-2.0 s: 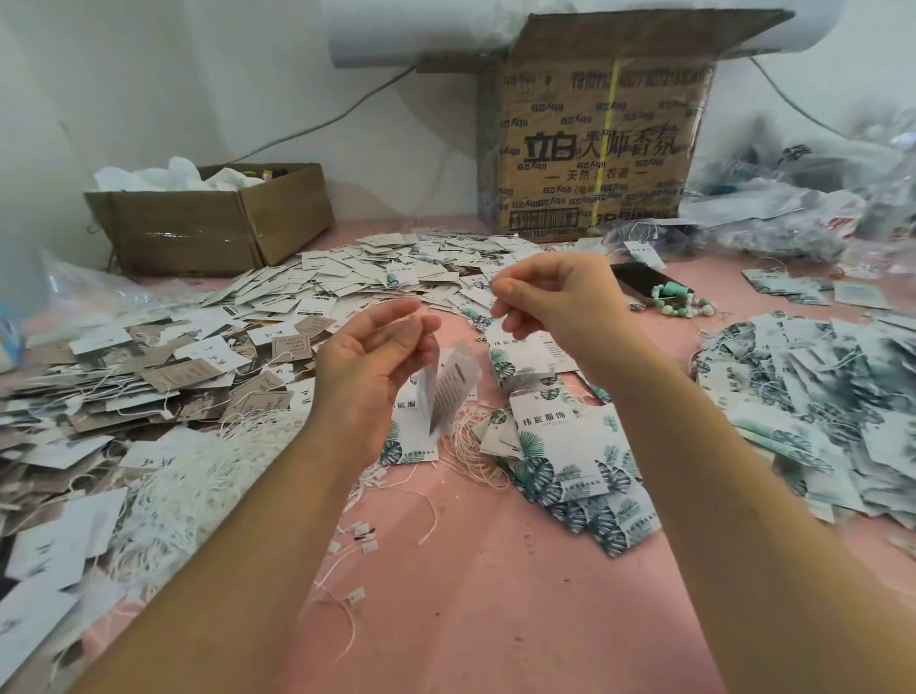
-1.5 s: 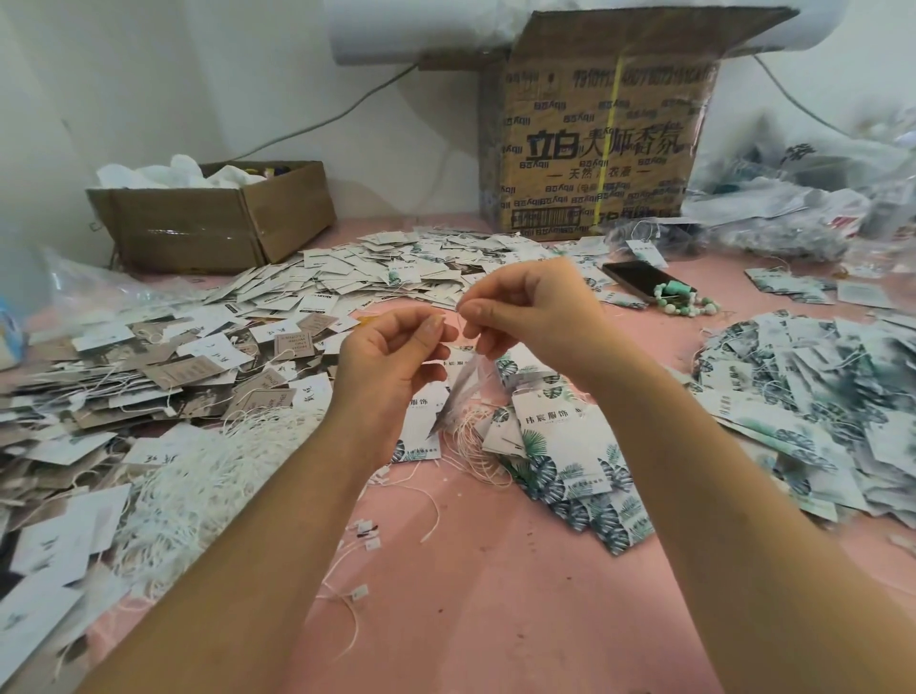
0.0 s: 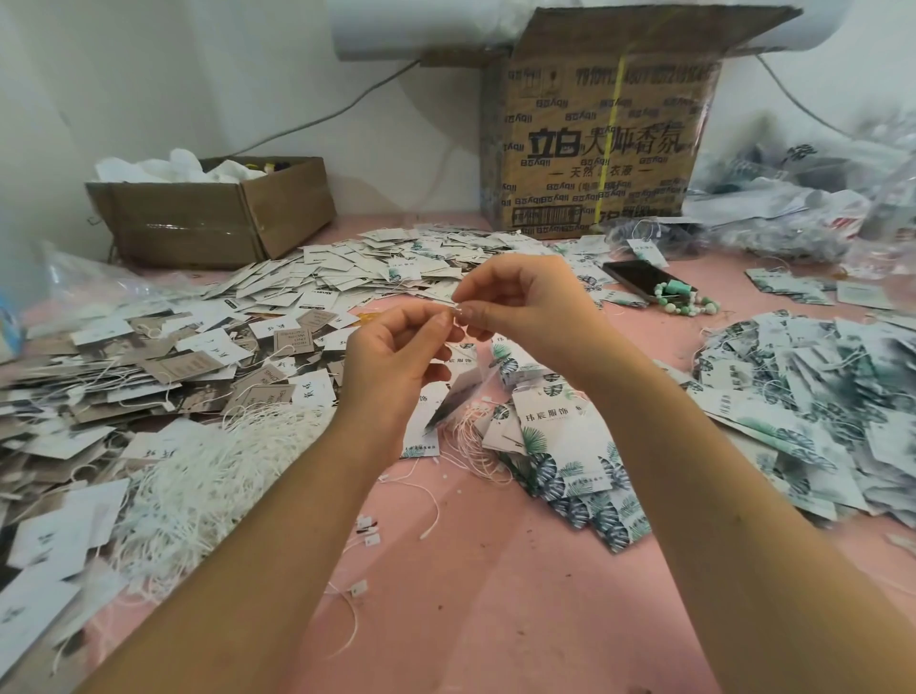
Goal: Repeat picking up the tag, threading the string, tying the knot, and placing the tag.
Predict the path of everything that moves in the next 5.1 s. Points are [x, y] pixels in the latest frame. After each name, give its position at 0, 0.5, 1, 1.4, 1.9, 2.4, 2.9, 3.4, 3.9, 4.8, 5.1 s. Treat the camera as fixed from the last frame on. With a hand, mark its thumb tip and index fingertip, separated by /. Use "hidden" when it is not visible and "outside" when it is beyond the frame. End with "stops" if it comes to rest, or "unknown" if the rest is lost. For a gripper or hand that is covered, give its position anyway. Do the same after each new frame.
leaf-print hang tag: [459, 396] [459, 398] [462, 400] [477, 403] [474, 380] [470, 370] [487, 382] [558, 435] [569, 445] stops
white string: [455, 315] [455, 318] [459, 319] [457, 347] [488, 311] hidden hidden hidden hidden hidden hidden
white string: [435, 504] [435, 504] [435, 504] [435, 504] [435, 504] [435, 504] [435, 504] [435, 504] [457, 496] [469, 334] [555, 286]
left hand: [446, 315]/[456, 310] [447, 319]/[458, 317] [450, 325]/[458, 322] [452, 332]/[449, 327] [507, 417]/[489, 361] [469, 346]/[466, 348] [482, 371]/[474, 382] [435, 504]/[450, 485] [443, 488]/[445, 484] [457, 343]/[453, 359] [427, 390]/[392, 379]
right hand: [455, 316]/[455, 305] [454, 321]/[455, 303] [454, 321]/[456, 307] [448, 323]/[452, 324] [494, 261]/[490, 269] [486, 369]/[467, 361] [494, 349]/[488, 351] [550, 388]/[568, 396] [528, 370]/[528, 366] [479, 293]/[473, 314] [576, 290]/[553, 280]

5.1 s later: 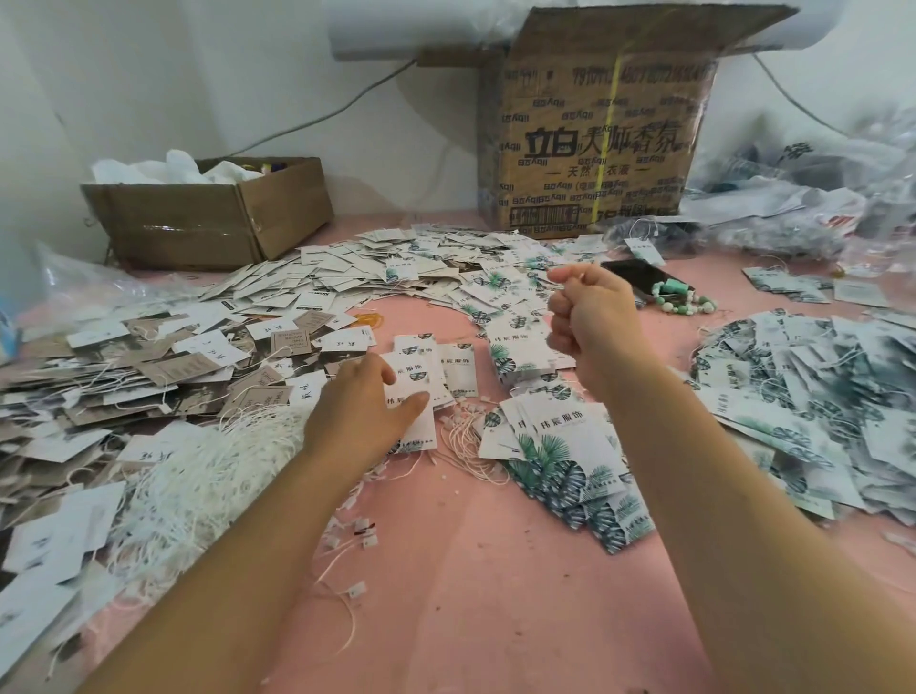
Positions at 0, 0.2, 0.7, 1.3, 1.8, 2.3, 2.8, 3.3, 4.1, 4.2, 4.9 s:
white leaf-print card tag: [411, 401] [411, 396] [410, 388] [412, 376] [381, 362] [400, 370] [431, 376] [427, 385] [428, 386] [431, 387] [446, 386]
translucent leaf-print tag: [521, 358] [521, 358] [514, 361] [512, 350] [399, 361] [428, 362] [462, 361] [454, 376] [456, 370] [454, 371] [465, 369]
white string: [551, 286] hidden hidden hidden hidden hidden [465, 307] [457, 313] stops
left hand: [424, 391]/[390, 380] [451, 419]/[381, 369] [434, 406]/[390, 370] [397, 357]/[394, 346] [354, 334]/[384, 340] [409, 338]/[401, 347] [434, 336]/[425, 324] [440, 346]/[435, 313] [449, 337]/[451, 319] [450, 338]/[453, 319] [452, 329]/[468, 321]
right hand: [572, 290]/[549, 280] [543, 320]/[525, 304] [507, 369]/[519, 339] [514, 300]/[515, 328] [405, 367]/[394, 362] [462, 317]/[444, 300] [464, 308]/[462, 314] [465, 307]/[465, 293] [459, 309]/[456, 318] [458, 309]/[453, 316] [455, 302]/[451, 310]

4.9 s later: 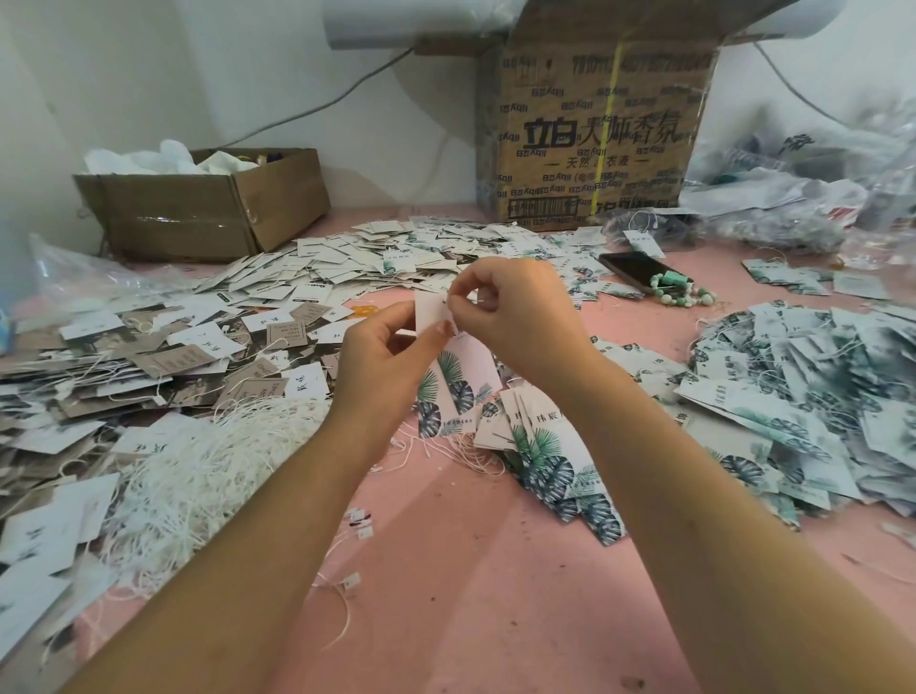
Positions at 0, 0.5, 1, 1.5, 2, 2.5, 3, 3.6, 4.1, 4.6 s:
white leaf-print card tag: [435, 369] [465, 356] [468, 357] [396, 359] [411, 369] [426, 378] [431, 375] [430, 371] [429, 363] [416, 362]
translucent leaf-print tag: [459, 358] [478, 362] [476, 360] [401, 358] [430, 368] [445, 377] [452, 371] [449, 364] [443, 358] [425, 353]
white string: [448, 305] [438, 305] [427, 305] [375, 315] [412, 328] [434, 317] [436, 318] [433, 322] [437, 318] [429, 318]
left hand: [448, 319]/[464, 310] [411, 313]/[447, 303] [428, 305]/[436, 309] [363, 302]/[377, 299] [371, 285]/[372, 299] [427, 303]/[429, 295] [433, 304]/[442, 306] [426, 301]/[437, 309] [431, 307]/[445, 307] [439, 302]/[429, 299]
right hand: [451, 292]/[447, 300] [450, 290]/[448, 302] [437, 300]/[425, 310] [470, 303]/[473, 317] [505, 289]/[504, 283] [434, 312]/[434, 309] [440, 301]/[435, 302] [438, 312]/[435, 308] [438, 305]/[435, 303] [426, 290]/[425, 295]

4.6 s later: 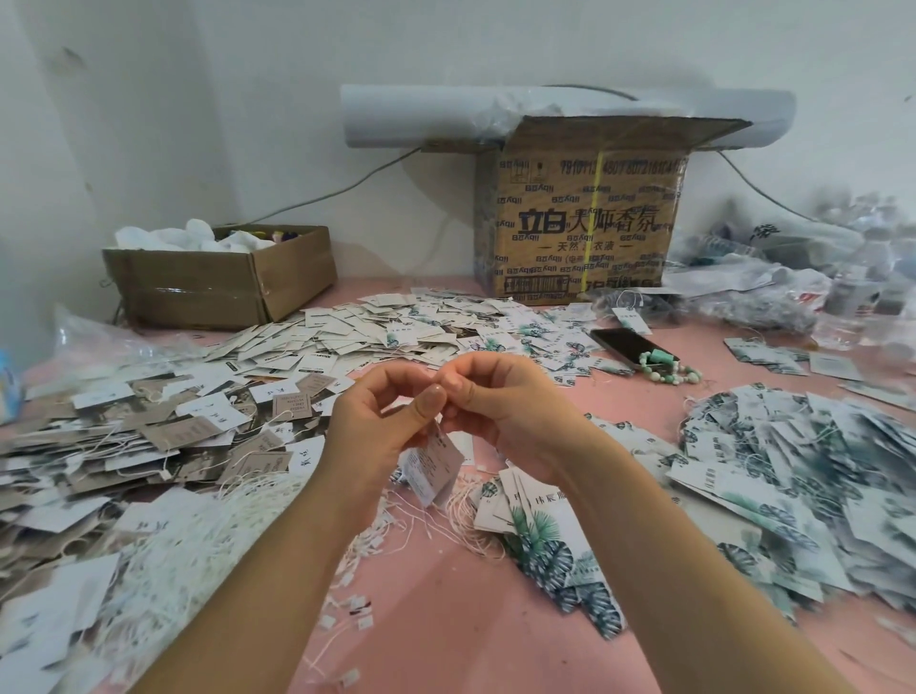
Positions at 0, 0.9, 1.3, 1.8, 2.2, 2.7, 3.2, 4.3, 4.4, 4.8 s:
white leaf-print card tag: [431, 464] [444, 427] [442, 433] [540, 518] [533, 523] stops
translucent leaf-print tag: [442, 462] [458, 427] [458, 433] [555, 514] stops
white string: [437, 408] [474, 377] [465, 389] hidden hidden hidden hidden hidden hidden hidden
white string: hidden hidden hidden [417, 517] [423, 530] [430, 474] [444, 438] [559, 362] hidden hidden
left hand: [447, 396]/[436, 388] [459, 418]/[433, 377] [451, 413]/[426, 378] [415, 514]/[423, 497] [423, 532]/[432, 527] [439, 466]/[441, 472] [442, 434]/[444, 437] [420, 460]/[421, 446] [423, 455]/[422, 432] [438, 470]/[424, 437]
right hand: [434, 381]/[434, 388] [489, 379]/[486, 380] [461, 420]/[454, 419] [556, 448]/[548, 452] [577, 438]/[573, 445] [430, 461]/[439, 451] [444, 418]/[445, 427] [557, 362]/[549, 358] [520, 389]/[521, 361] [501, 441]/[513, 427]

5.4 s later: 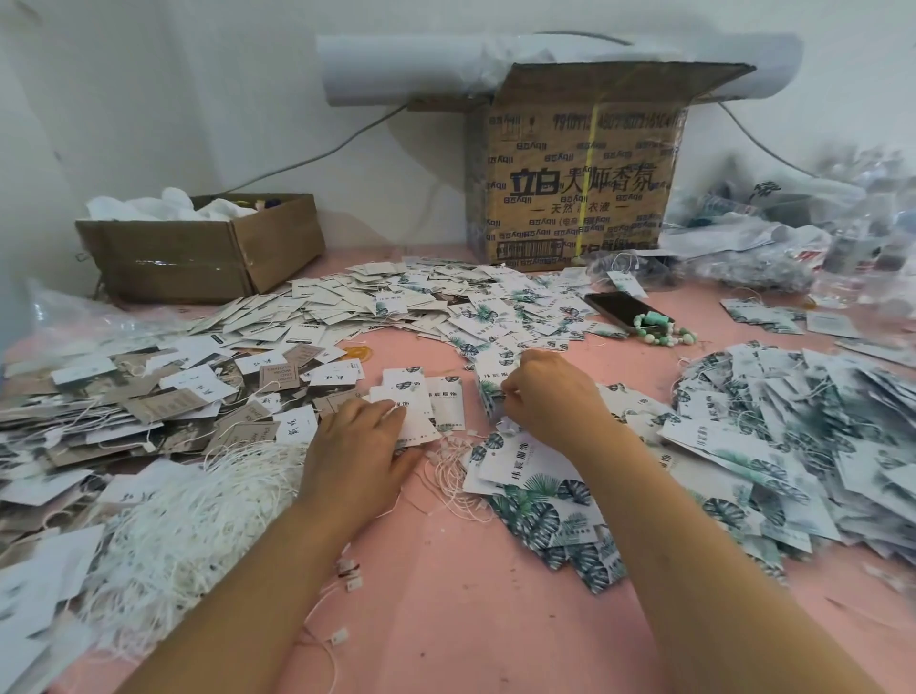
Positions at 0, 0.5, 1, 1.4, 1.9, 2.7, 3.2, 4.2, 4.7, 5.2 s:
white leaf-print card tag: [406, 414] [407, 413] [404, 411] [404, 383] [399, 358] [426, 395] [427, 417] [436, 417] [441, 423] [447, 429]
translucent leaf-print tag: [495, 392] [497, 391] [494, 383] [416, 381] [414, 395] [437, 391] [433, 414] [444, 410] [453, 416] [455, 420]
white string: hidden hidden hidden hidden hidden hidden [464, 348] [435, 354] [431, 366] [428, 371]
left hand: [430, 438]/[407, 396] [431, 431]/[404, 434] [395, 412]/[394, 398] [398, 371]/[383, 345] [402, 397]/[395, 350] [425, 378]/[382, 339] [404, 381]/[396, 363] [419, 376]/[409, 359] [428, 376]/[420, 361] [434, 374]/[432, 359]
right hand: [512, 385]/[510, 395] [510, 395]/[510, 398] [488, 346]/[484, 352] [423, 380]/[420, 381] [437, 353]/[450, 328] [442, 361]/[449, 383] [465, 347]/[464, 334] [437, 347]/[433, 342] [433, 362]/[431, 361] [432, 359]/[429, 362]

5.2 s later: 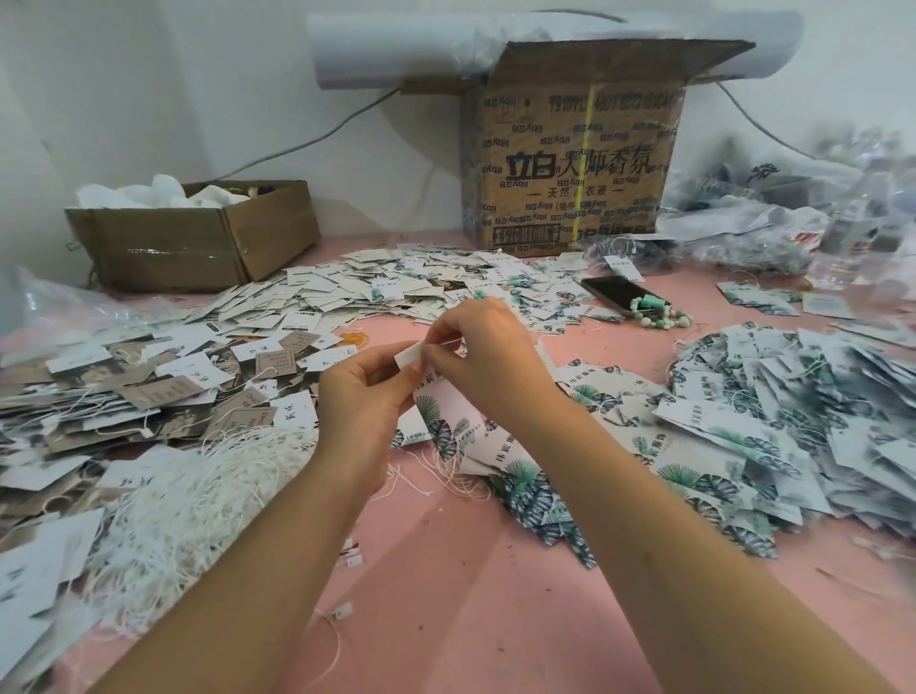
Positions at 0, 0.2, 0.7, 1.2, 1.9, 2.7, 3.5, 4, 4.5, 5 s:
white leaf-print card tag: [439, 401] [437, 388] [421, 381] [404, 371] [415, 411] [435, 414] [434, 420] [434, 418] [424, 430] [423, 428]
translucent leaf-print tag: [451, 401] [447, 388] [430, 383] [409, 371] [423, 410] [442, 414] [441, 419] [441, 418] [428, 430] [427, 428]
white string: [424, 353] [417, 347] [398, 330] [392, 319] [429, 332] [418, 323] [420, 334] [425, 337] [423, 345] [424, 345]
left hand: [429, 356]/[427, 341] [394, 340]/[426, 332] [407, 339]/[409, 331] [363, 298]/[372, 299] [398, 328]/[399, 313] [411, 318]/[415, 322] [411, 321]/[417, 322] [424, 323]/[419, 325] [420, 318]/[420, 314] [423, 305]/[419, 312]
right hand: [427, 341]/[424, 345] [428, 329]/[422, 336] [405, 325]/[397, 330] [442, 327]/[447, 333] [458, 313]/[473, 310] [419, 324]/[420, 328] [421, 324]/[418, 330] [423, 327]/[427, 328] [420, 315]/[423, 320] [423, 316]/[417, 312]

